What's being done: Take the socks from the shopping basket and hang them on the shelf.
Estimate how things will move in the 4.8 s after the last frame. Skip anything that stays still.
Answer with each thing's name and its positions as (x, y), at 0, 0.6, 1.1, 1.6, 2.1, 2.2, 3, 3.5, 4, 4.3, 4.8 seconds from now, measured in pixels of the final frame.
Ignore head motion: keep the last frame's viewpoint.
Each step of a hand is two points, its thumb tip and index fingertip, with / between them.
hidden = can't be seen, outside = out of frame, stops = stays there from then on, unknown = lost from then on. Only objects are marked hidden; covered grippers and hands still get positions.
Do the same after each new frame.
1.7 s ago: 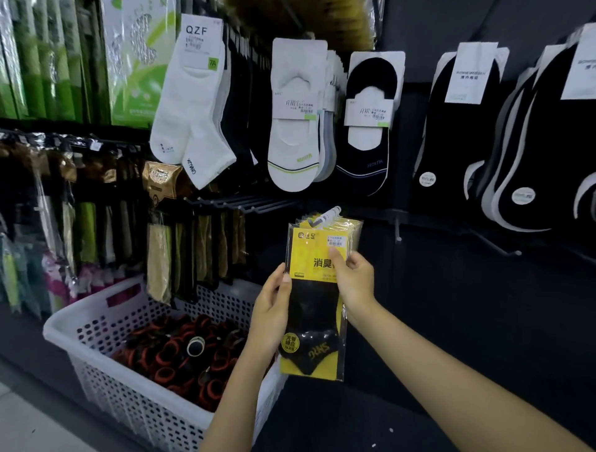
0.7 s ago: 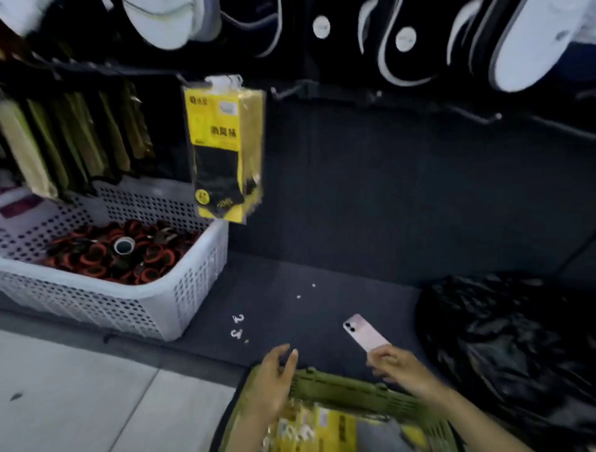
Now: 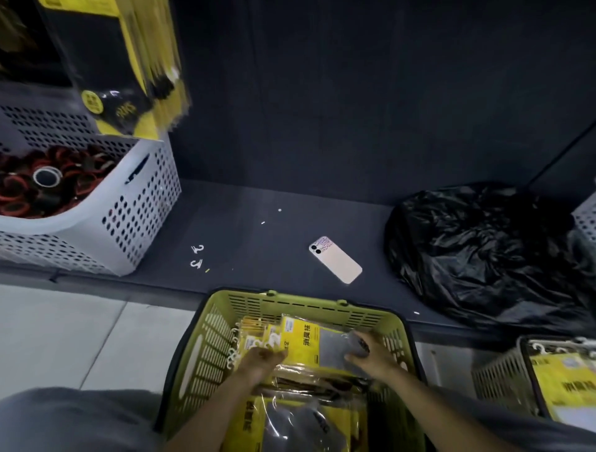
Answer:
yellow pack of grey socks: (324, 348) (338, 338) (302, 340) (252, 196) (101, 96) (78, 79) (59, 27) outside hidden hidden hidden
yellow pack of black socks: hidden hidden hidden hidden outside outside outside outside (8, 88) (57, 64) (84, 27)
left hand: (287, 348)/(279, 353) (309, 329)/(298, 315) (296, 346)/(288, 318) (243, 146)/(244, 117) outside outside outside outside outside outside outside
right hand: (343, 357)/(352, 332) (320, 323)/(318, 293) (309, 337)/(315, 298) (275, 123)/(294, 116) outside outside outside outside outside outside (115, 1)/(138, 14)

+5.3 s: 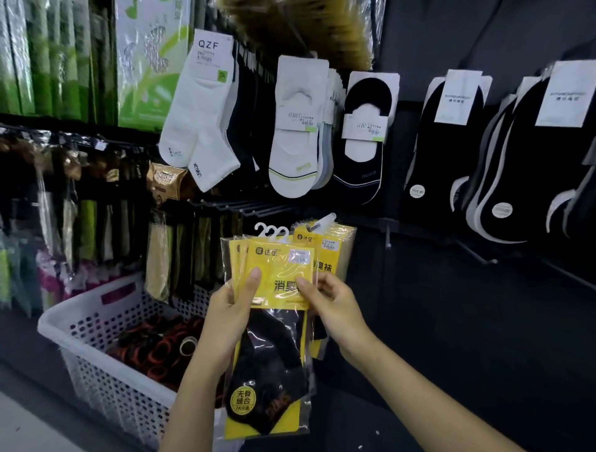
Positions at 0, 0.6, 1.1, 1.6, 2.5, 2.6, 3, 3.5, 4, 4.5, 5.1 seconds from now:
yellow pack of black socks: (272, 337) (318, 315) (317, 282) (320, 278) hidden hidden hidden hidden hidden hidden hidden
yellow pack of black socks: hidden (233, 333) (244, 323) (255, 329) (317, 307) (311, 305) (319, 277) (327, 258) hidden hidden hidden
yellow pack of white socks with green logo: hidden hidden hidden hidden (240, 320) (239, 321) (244, 322) (280, 342) (311, 313) (315, 288) (314, 286)
left hand: (262, 272)/(271, 269) (212, 267)/(204, 302) (216, 264)/(209, 300) (229, 268)/(235, 284) (223, 268)/(210, 305) (221, 270)/(208, 306) (228, 270)/(219, 305) (277, 282)/(290, 304) (287, 278)/(280, 259) (300, 262)/(292, 250) (346, 395)/(334, 376)
right hand: (297, 279)/(297, 281) (336, 262)/(332, 262) (331, 251)/(330, 254) (338, 260)/(340, 263) (328, 249)/(324, 249) (327, 248)/(324, 249) (338, 253)/(345, 262) (302, 278)/(294, 279) (324, 252)/(319, 255) (328, 250)/(325, 262) (410, 388)/(406, 379)

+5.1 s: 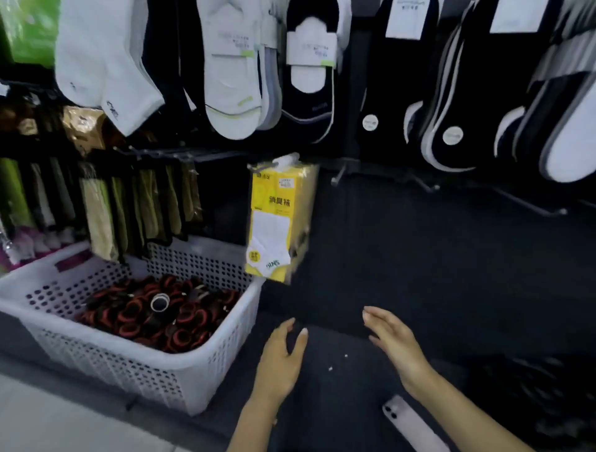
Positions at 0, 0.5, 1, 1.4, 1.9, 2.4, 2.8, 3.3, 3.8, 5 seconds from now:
yellow pack of black socks with blue logo: hidden outside outside outside (418, 445) (348, 305) (282, 229) (281, 272) (271, 249) hidden
yellow pack of white socks with red logo: hidden hidden hidden hidden hidden hidden (248, 268) (213, 252) (167, 238) (232, 259)
left hand: (304, 329)/(295, 314) outside outside outside (353, 427)/(311, 423) (330, 315)/(320, 297) (258, 228)/(257, 216) (194, 214)/(190, 250) (145, 205)/(137, 207) (185, 212)/(184, 255)
right hand: (362, 316)/(360, 309) outside outside outside outside (405, 340)/(403, 313) (316, 212)/(322, 190) (294, 225)/(291, 228) (280, 210)/(278, 207) (258, 211)/(255, 216)

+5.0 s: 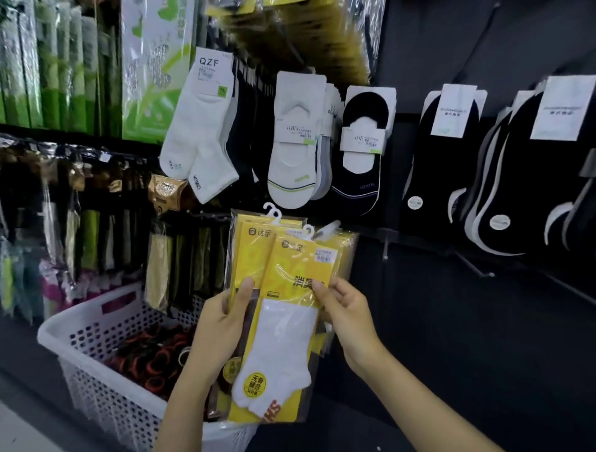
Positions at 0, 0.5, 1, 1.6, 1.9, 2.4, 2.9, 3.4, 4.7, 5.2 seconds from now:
yellow pack of white socks with red logo: (284, 326) (315, 322) (313, 295) hidden hidden hidden hidden hidden hidden hidden
yellow pack of black socks: (244, 298) (228, 304) (230, 306) (296, 329) (322, 336) (303, 312) (313, 297) hidden hidden hidden
yellow pack of black socks: hidden hidden hidden (262, 277) (251, 298) (227, 296) (237, 292) (305, 321) (307, 317) (307, 296)
left hand: (252, 279)/(246, 320) (209, 272)/(191, 313) (211, 272)/(192, 313) (288, 290)/(282, 302) (240, 273)/(223, 313) (210, 271)/(197, 311) (221, 270)/(208, 311) (295, 291)/(304, 299) (286, 295)/(285, 280) (300, 331)/(291, 316)
right hand: (313, 282)/(308, 285) (326, 276)/(322, 274) (336, 291)/(341, 301) (325, 273)/(317, 267) (347, 282)/(337, 280) (323, 266)/(318, 271) (338, 288)/(342, 294) (330, 280)/(318, 284) (327, 277)/(318, 282) (346, 336)/(348, 331)

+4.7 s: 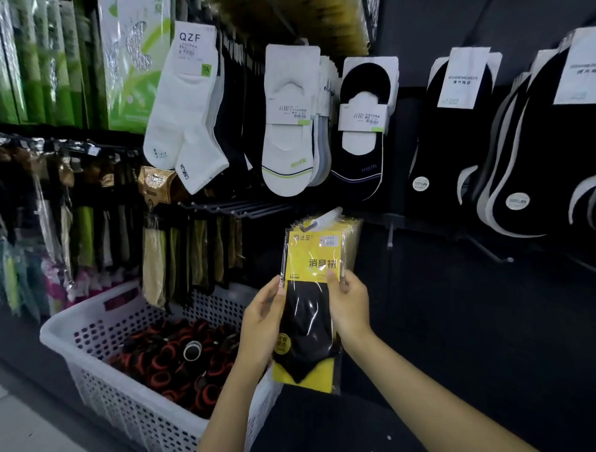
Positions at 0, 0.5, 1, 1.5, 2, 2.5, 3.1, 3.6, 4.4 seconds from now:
yellow pack of black socks: (310, 309) (310, 288) (300, 279) (300, 279) (300, 279) (300, 279) hidden hidden hidden
yellow pack of grey socks: hidden hidden outside outside outside (404, 414) (320, 346) (299, 316) (318, 269)
yellow pack of black socks: hidden hidden hidden hidden hidden hidden (262, 347) (205, 330) (263, 345)
left hand: (285, 288)/(284, 272) (301, 325)/(292, 310) outside outside outside (386, 373)/(368, 339) (270, 292)/(276, 308) (188, 277)/(189, 304) (250, 288)/(253, 295)
right hand: (328, 268)/(319, 273) (351, 329)/(352, 323) outside outside outside (429, 359)/(431, 339) (351, 294)/(347, 287) (320, 265)/(322, 273) (288, 290)/(295, 282)

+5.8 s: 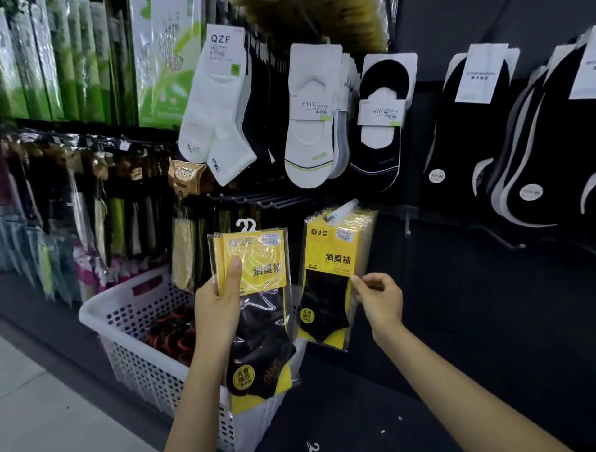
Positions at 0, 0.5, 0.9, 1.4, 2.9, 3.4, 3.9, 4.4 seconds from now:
yellow pack of black socks: (327, 284) (337, 240) hidden hidden hidden hidden hidden hidden
yellow pack of black socks: (258, 319) (303, 335) (332, 324) (328, 298) (315, 283) stops
yellow pack of grey socks: hidden hidden (275, 322) (245, 313) (394, 325) (384, 307) (381, 284) (381, 284)
left hand: (236, 257)/(219, 296) (298, 271)/(300, 273) (271, 259)/(253, 298) (225, 259)/(223, 285) (390, 283)/(375, 262) (392, 273)/(375, 255) (400, 412)/(382, 385) outside
right hand: (352, 275)/(359, 279) (322, 281)/(330, 273) (356, 269)/(350, 268) (348, 247)/(347, 247) (423, 266)/(420, 265) (421, 266)/(412, 261) (467, 436)/(460, 423) outside

